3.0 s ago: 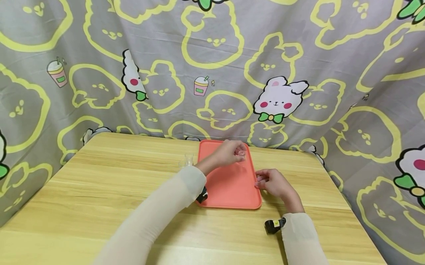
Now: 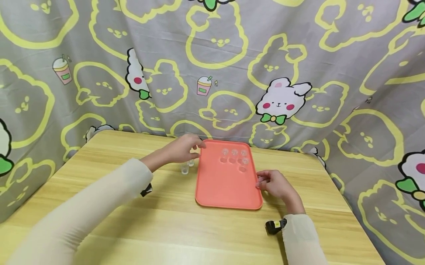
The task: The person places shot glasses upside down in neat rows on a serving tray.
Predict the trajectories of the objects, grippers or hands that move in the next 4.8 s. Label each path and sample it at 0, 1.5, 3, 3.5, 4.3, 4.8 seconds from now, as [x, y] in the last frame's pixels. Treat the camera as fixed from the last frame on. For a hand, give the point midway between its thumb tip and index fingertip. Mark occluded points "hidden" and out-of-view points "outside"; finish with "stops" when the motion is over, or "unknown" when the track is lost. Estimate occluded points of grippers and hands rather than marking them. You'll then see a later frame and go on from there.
clear shot glass: [185, 169] [185, 168] [189, 158] [194, 146] [206, 142] [213, 144]
left hand: [203, 153] [186, 167] [189, 163] [197, 151] [211, 145] [213, 146]

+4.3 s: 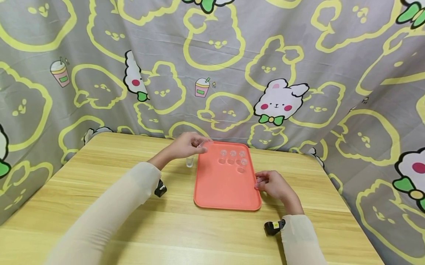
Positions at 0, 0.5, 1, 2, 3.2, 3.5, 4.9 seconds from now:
clear shot glass: [204, 143] [212, 145] [214, 144] [231, 163] stops
left hand: [210, 146] [211, 147] [220, 149] [233, 163] [237, 163] [233, 159] [194, 156]

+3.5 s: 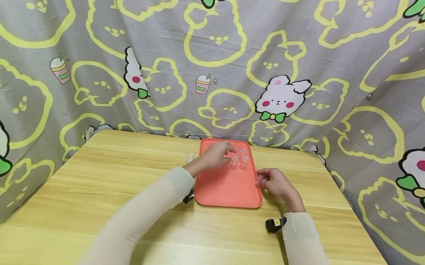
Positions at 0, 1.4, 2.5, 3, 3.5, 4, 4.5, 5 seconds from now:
clear shot glass: [190, 158] [190, 158] [190, 159] [190, 158] [190, 154] [196, 150] [208, 150] [216, 152]
left hand: [234, 157] [195, 154] [190, 162] [190, 162] [191, 155] [197, 153] [207, 154] [214, 152]

